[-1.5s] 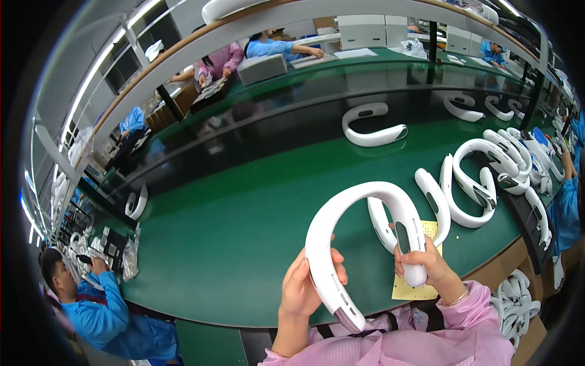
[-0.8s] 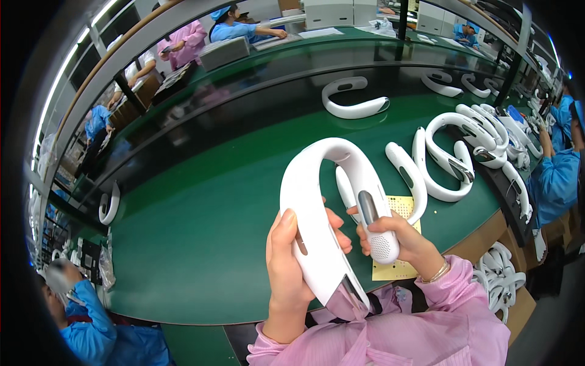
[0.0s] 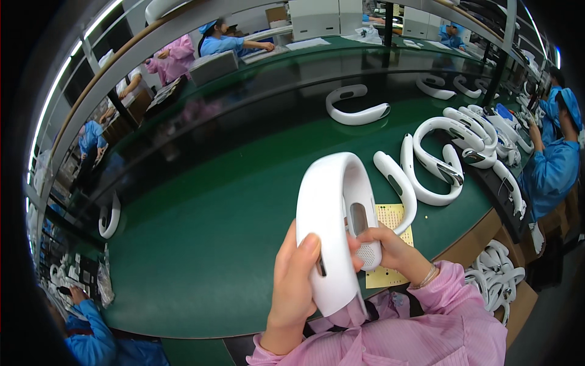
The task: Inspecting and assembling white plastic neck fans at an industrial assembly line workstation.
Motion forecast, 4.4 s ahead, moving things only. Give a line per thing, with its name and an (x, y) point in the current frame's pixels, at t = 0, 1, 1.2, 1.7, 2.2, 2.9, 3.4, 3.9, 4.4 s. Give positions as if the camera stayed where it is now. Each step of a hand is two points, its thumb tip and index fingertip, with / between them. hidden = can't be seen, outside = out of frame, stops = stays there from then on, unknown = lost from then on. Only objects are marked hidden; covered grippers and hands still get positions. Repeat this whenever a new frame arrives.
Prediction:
white neck fan: (336, 167) (302, 219) (347, 186) (328, 260) (324, 298) (259, 233) (271, 210) (287, 208) (280, 198)
left hand: (303, 233)/(331, 217) (295, 224)/(300, 212) (277, 235)/(294, 221) (288, 286)/(263, 243) (237, 235)/(274, 240) (276, 244)/(258, 209) (283, 246)/(277, 232) (257, 245)/(262, 232) (289, 250)/(284, 232)
right hand: (359, 237)/(342, 223) (356, 266)/(339, 219) (362, 244)/(349, 227) (371, 224)/(372, 193) (373, 192)/(354, 208) (379, 286)/(360, 263) (344, 292)/(329, 271) (301, 327)/(283, 303) (318, 276)/(308, 259)

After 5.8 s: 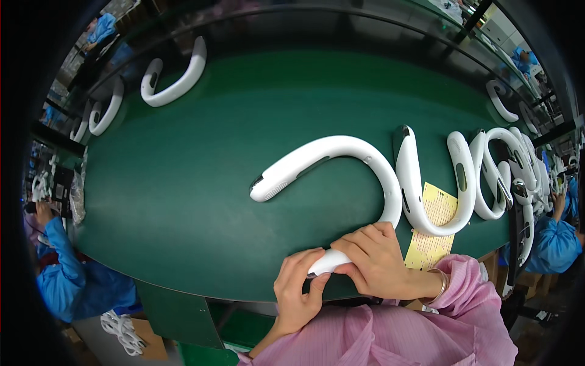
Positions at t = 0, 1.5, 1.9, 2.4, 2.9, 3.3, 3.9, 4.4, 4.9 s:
white neck fan: (165, 97) hidden (522, 211) (519, 209) (526, 248) (522, 250) (426, 220) (454, 289) (519, 321)
left hand: (328, 270)/(320, 253) (458, 314)/(409, 164) (342, 286)/(380, 235) (367, 280)/(407, 240) (474, 310)/(464, 270) (462, 327)/(454, 278) (309, 190)/(293, 159) (357, 215)/(364, 185) (328, 318)/(319, 264)
right hand: (337, 270)/(337, 245) (441, 195)/(479, 155) (430, 226)/(419, 204) (423, 224)/(409, 205) (409, 222)/(390, 209) (403, 224)/(385, 212) (445, 307)/(453, 236) (423, 338)/(475, 263) (481, 275)/(515, 241)

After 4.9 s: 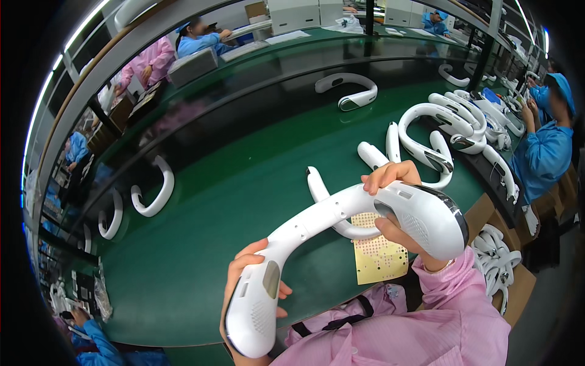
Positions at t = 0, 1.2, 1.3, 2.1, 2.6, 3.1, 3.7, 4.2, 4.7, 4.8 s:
white neck fan: (315, 218) (228, 116) stops
white neck fan: (154, 209) (154, 209) (155, 186) (289, 179) (282, 185) (293, 182) (289, 184) (291, 189) (253, 219) (241, 221)
left hand: (280, 287)/(264, 257) (178, 194)/(164, 184) (178, 198)/(170, 191) (231, 280)/(263, 249) (228, 265)/(256, 245) (238, 276)/(279, 251) (256, 262)/(288, 242) (259, 279)/(289, 252) (243, 251)/(226, 231) (244, 238)/(234, 222)
right hand: (369, 222)/(382, 187) (286, 126)/(286, 137) (281, 152)/(278, 155) (341, 237)/(332, 214) (340, 241)/(340, 226) (339, 242)/(330, 226) (328, 241)/(317, 234) (325, 246)/(314, 236) (355, 249)/(338, 211) (347, 276)/(321, 227)

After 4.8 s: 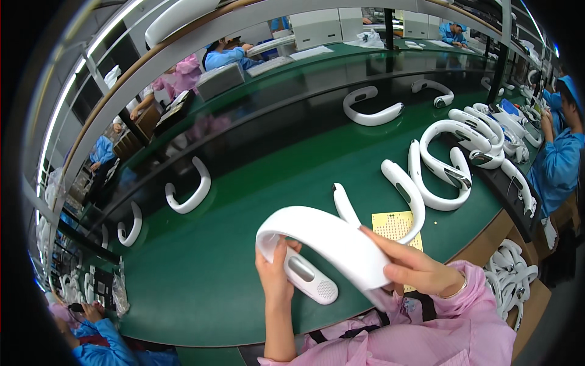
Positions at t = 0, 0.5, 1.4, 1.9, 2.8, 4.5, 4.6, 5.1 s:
white neck fan: (297, 222) (323, 206) (347, 302) (334, 295) (250, 254) (321, 125) stops
white neck fan: (189, 205) (189, 205) (189, 205) (189, 205) (189, 205) (306, 170) (286, 190) (289, 206)
left hand: (286, 242)/(276, 228) (306, 239)/(312, 230) (263, 250)/(287, 248) (257, 253)/(296, 250) (320, 291)/(308, 274) (230, 226)/(283, 227) (235, 271)/(288, 238) (253, 276)/(279, 243)
right hand: (382, 271)/(361, 230) (362, 267)/(340, 240) (388, 184)/(367, 198) (370, 211)/(366, 194) (325, 286)/(321, 270) (358, 217)/(365, 176) (356, 229)/(354, 212) (362, 245)/(358, 233)

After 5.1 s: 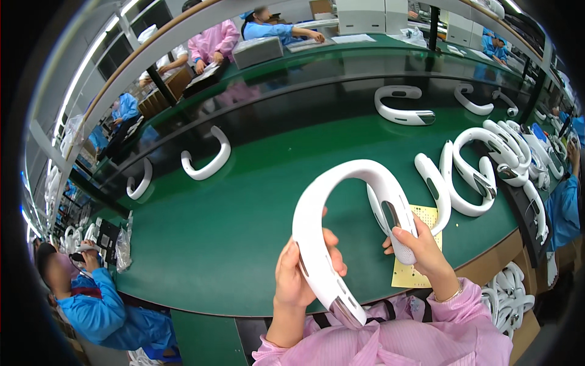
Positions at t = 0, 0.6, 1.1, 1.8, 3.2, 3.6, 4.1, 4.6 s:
white neck fan: (347, 170) (346, 175) (353, 176) (345, 187) (364, 275) (351, 247) (307, 184) (317, 143)
left hand: (290, 240)/(319, 210) (338, 215)/(363, 200) (339, 236)/(360, 218) (333, 222)/(332, 208) (280, 200)/(316, 210) (285, 199)/(312, 193) (320, 196)/(316, 184) (320, 145)/(324, 145)
right hand: (394, 229)/(390, 217) (376, 230)/(363, 226) (379, 235)/(368, 228) (407, 263)/(389, 202) (426, 161)/(406, 177) (410, 178)/(412, 173) (387, 266)/(379, 245) (385, 205)/(375, 191)

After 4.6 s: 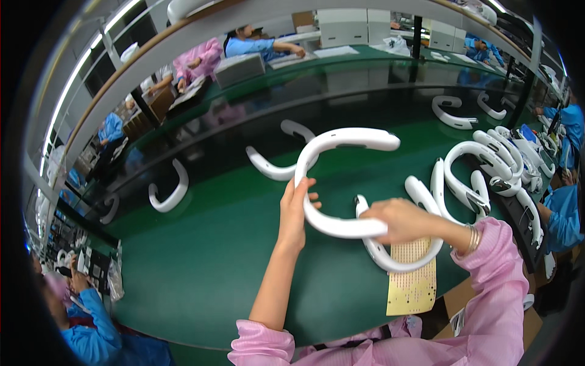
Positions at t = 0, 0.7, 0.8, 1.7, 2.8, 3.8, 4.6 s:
white neck fan: (302, 178) (370, 120) stops
white neck fan: (282, 173) (331, 122) (342, 142) (321, 207) (354, 213) (357, 229) (338, 320)
left hand: (305, 179)/(309, 177) (274, 189)/(295, 191) (246, 211)/(297, 228) (285, 271)/(314, 243) (322, 309)/(341, 263) (307, 262)/(323, 251) (252, 251)/(289, 257)
right hand: (377, 238)/(365, 224) (371, 197)/(384, 143) (383, 215)/(378, 180) (375, 267)/(362, 263) (370, 271)/(357, 260) (387, 291)/(358, 290) (406, 208)/(384, 218)

